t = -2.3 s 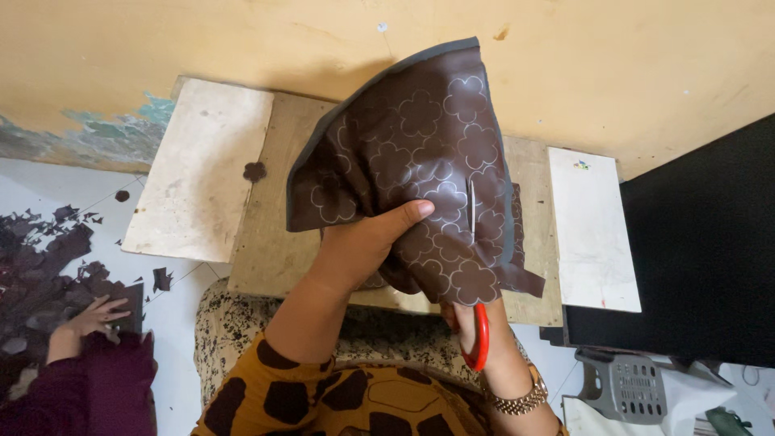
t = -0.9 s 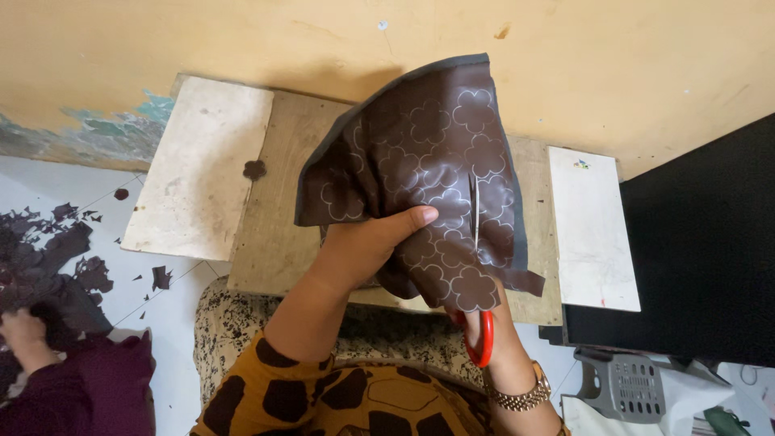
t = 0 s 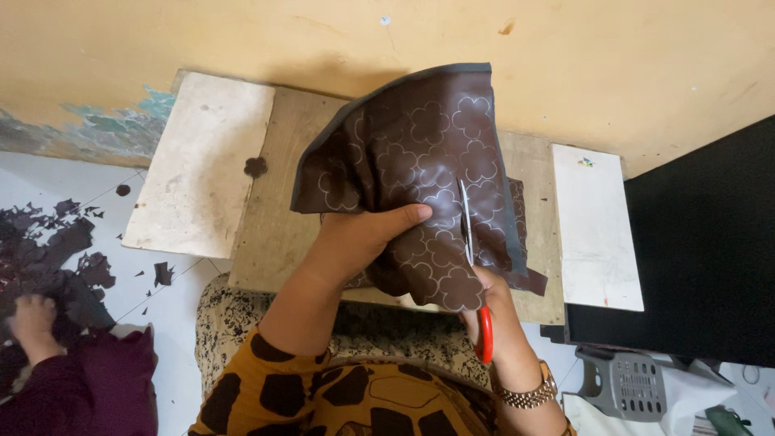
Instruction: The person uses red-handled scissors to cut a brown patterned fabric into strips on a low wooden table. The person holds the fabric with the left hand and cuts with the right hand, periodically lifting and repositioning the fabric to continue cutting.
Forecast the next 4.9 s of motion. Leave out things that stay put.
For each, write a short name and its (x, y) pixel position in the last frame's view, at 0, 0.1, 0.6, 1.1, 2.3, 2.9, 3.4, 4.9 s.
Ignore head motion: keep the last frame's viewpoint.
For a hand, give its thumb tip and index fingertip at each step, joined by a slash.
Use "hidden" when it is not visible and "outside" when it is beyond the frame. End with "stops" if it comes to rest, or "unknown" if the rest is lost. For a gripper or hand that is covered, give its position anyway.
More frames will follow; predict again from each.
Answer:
brown flower-patterned fabric sheet: (418, 176) (418, 175) (414, 182) (424, 189) (428, 188) (427, 183) (424, 185) (439, 207)
left hand: (423, 210)/(407, 168) (422, 205)/(406, 163) (415, 209)/(400, 162) (428, 220)/(414, 175) (430, 217)/(419, 178) (429, 215)/(417, 177) (428, 216)/(419, 178) (439, 232)/(433, 187)
right hand: (449, 284)/(441, 288) (452, 283)/(440, 297) (467, 285)/(433, 309) (479, 318)/(446, 264) (476, 315)/(449, 269) (468, 295)/(437, 262) (453, 279)/(437, 266) (459, 274)/(444, 268)

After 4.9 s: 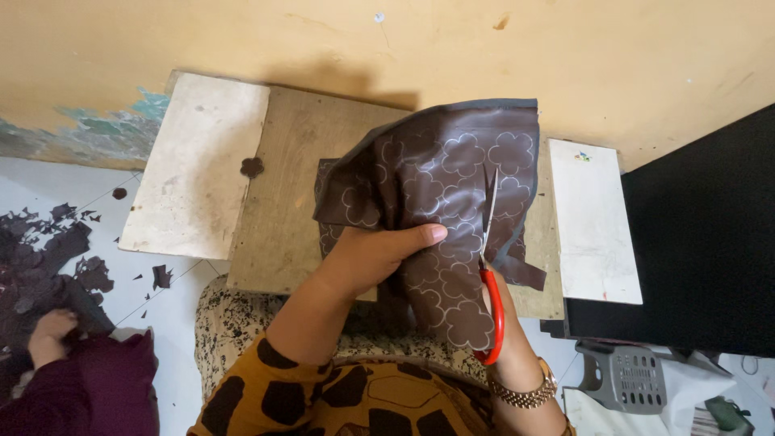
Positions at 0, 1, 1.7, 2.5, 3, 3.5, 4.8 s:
brown flower-patterned fabric sheet: (436, 203) (435, 188) (429, 186) (429, 187) (430, 195) (429, 197) (439, 204)
red-handled scissors: (484, 262) (480, 246) (477, 247) (475, 247) (477, 245) (477, 246) (485, 236)
left hand: (437, 229)/(430, 184) (426, 203)/(413, 177) (420, 198)/(409, 175) (418, 197)/(414, 176) (423, 205)/(414, 180) (423, 206)/(417, 181) (439, 216)/(432, 190)
right hand: (458, 271)/(443, 265) (456, 252)/(434, 252) (453, 254)/(434, 256) (455, 259)/(440, 255) (455, 255)/(438, 250) (454, 254)/(439, 248) (458, 242)/(444, 238)

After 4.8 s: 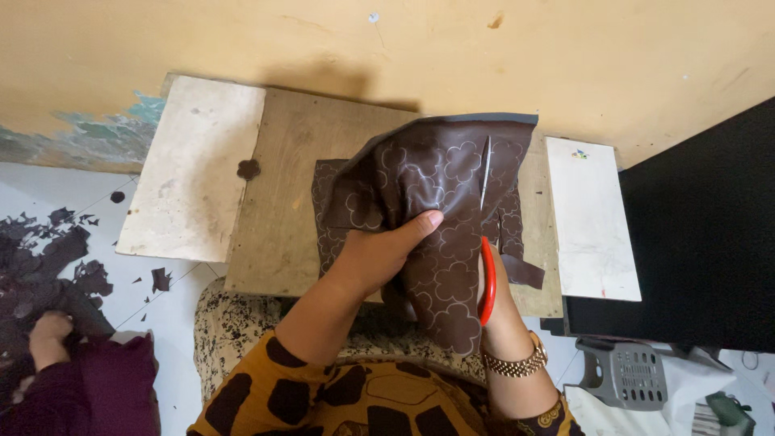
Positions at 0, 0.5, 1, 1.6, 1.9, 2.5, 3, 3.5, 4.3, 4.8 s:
brown flower-patterned fabric sheet: (436, 203) (435, 203) (433, 204) (431, 207) (431, 210) (430, 210) (424, 215) (408, 202) (405, 199) (409, 204)
red-handled scissors: (483, 235) (483, 234) (481, 235) (479, 236) (479, 234) (481, 233) (474, 225) stops
left hand: (436, 216)/(429, 190) (433, 216)/(429, 191) (431, 217)/(425, 193) (428, 217)/(426, 192) (425, 220)/(424, 199) (426, 222)/(427, 200) (422, 225)/(420, 207) (408, 213)/(410, 201) (404, 211)/(409, 205) (412, 216)/(418, 219)
right hand: (456, 241)/(442, 238) (459, 242)/(444, 234) (461, 242)/(446, 236) (468, 244)/(448, 245) (469, 242)/(449, 242) (466, 237)/(449, 237) (467, 237)/(460, 249) (456, 229)/(453, 235) (456, 231)/(452, 241) (456, 233)/(460, 246)

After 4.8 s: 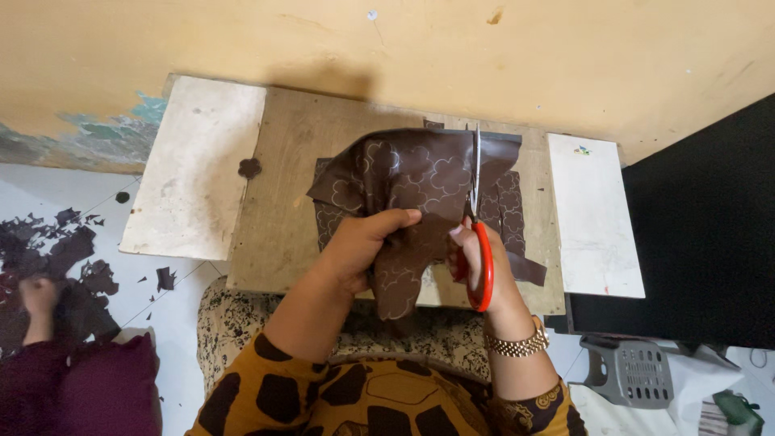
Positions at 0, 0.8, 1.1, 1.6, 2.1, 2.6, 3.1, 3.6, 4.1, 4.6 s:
brown flower-patterned fabric sheet: (409, 201) (407, 200) (408, 200) (403, 207) (397, 204) (390, 203) (388, 142) (419, 125) (453, 140) (441, 153)
red-handled scissors: (473, 217) (472, 218) (471, 217) (477, 196) (473, 186) (476, 188) (488, 172) (563, 141) (587, 175) (572, 182)
left hand: (412, 213)/(418, 216) (408, 211)/(415, 215) (411, 216)/(418, 218) (411, 219)/(416, 215) (400, 220)/(404, 212) (393, 215)/(396, 209) (392, 149)/(387, 128) (358, 121)/(384, 117) (412, 175)/(416, 152) (444, 237)/(440, 180)
right hand: (457, 230)/(461, 243) (456, 229)/(457, 239) (454, 228)/(457, 241) (464, 206)/(459, 213) (458, 204)/(458, 225) (470, 187)/(468, 223) (454, 188)/(440, 181) (499, 172)/(500, 150) (513, 198)/(516, 144) (503, 200)/(505, 178)

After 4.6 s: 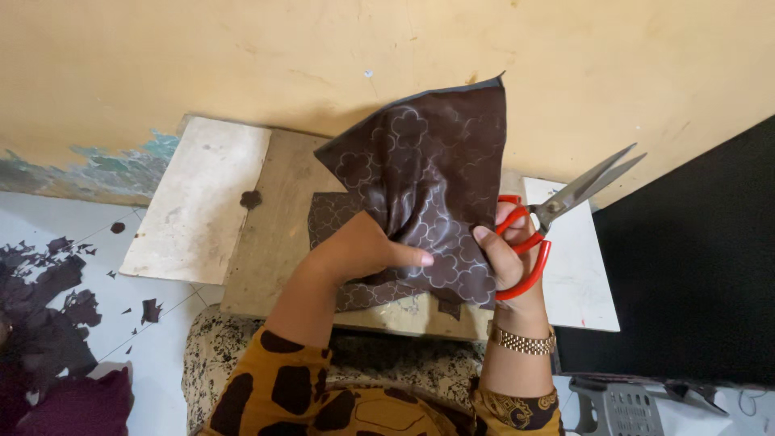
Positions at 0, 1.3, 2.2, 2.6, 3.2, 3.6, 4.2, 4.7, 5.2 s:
brown flower-patterned fabric sheet: (426, 188) (338, 131) (369, 139) (379, 146) (393, 140) (387, 145) (387, 158) (400, 183) (434, 215)
red-handled scissors: (540, 216) (441, 279) (453, 275) (454, 273) (445, 277) (447, 279) (486, 260) (503, 270) (550, 221)
left hand: (428, 263)/(426, 212) (379, 190)/(376, 170) (406, 206)/(396, 183) (397, 202)/(400, 191) (418, 227)/(414, 218) (419, 213)/(417, 199) (392, 217)/(398, 184) (391, 245)/(402, 212) (389, 224)/(399, 222)
right hand: (482, 231)/(483, 212) (440, 304)/(419, 301) (450, 304)/(430, 295) (460, 294)/(429, 306) (442, 299)/(421, 301) (451, 305)/(420, 305) (493, 264)/(455, 272) (535, 266)/(479, 277) (496, 235)/(494, 214)

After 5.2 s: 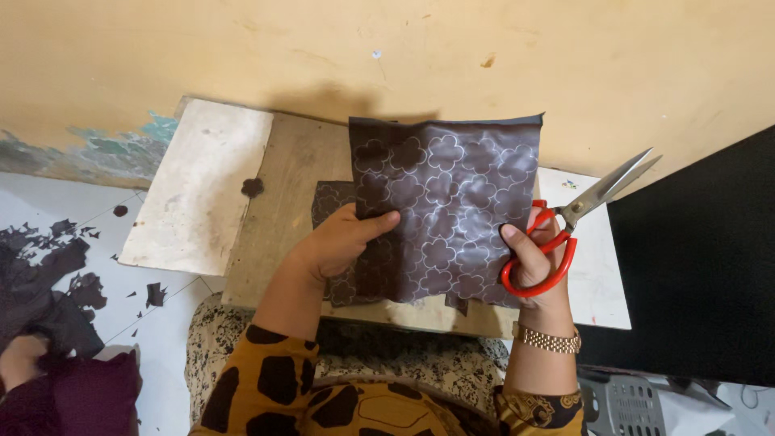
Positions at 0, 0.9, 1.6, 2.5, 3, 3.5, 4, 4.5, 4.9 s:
brown flower-patterned fabric sheet: (443, 208) (473, 133) (461, 197) (403, 128) (382, 109) (390, 133) stops
red-handled scissors: (566, 217) (585, 195) (593, 219) (568, 164) (452, 249) (464, 253) (463, 252) (463, 248) (464, 242)
left hand: (395, 217)/(405, 215) (362, 208)/(390, 188) (370, 213)/(391, 194) (403, 199)/(429, 195) (404, 142)/(441, 127) (419, 164)/(464, 161) (424, 169)/(464, 156) (426, 163)/(470, 153) (426, 158)/(464, 140)
right hand: (508, 231)/(506, 208) (520, 188)/(540, 153) (525, 231)/(539, 206) (500, 174)/(519, 172) (433, 271)/(419, 270) (464, 281)/(429, 261) (463, 278)/(431, 274) (461, 269)/(433, 269) (460, 253)/(440, 271)

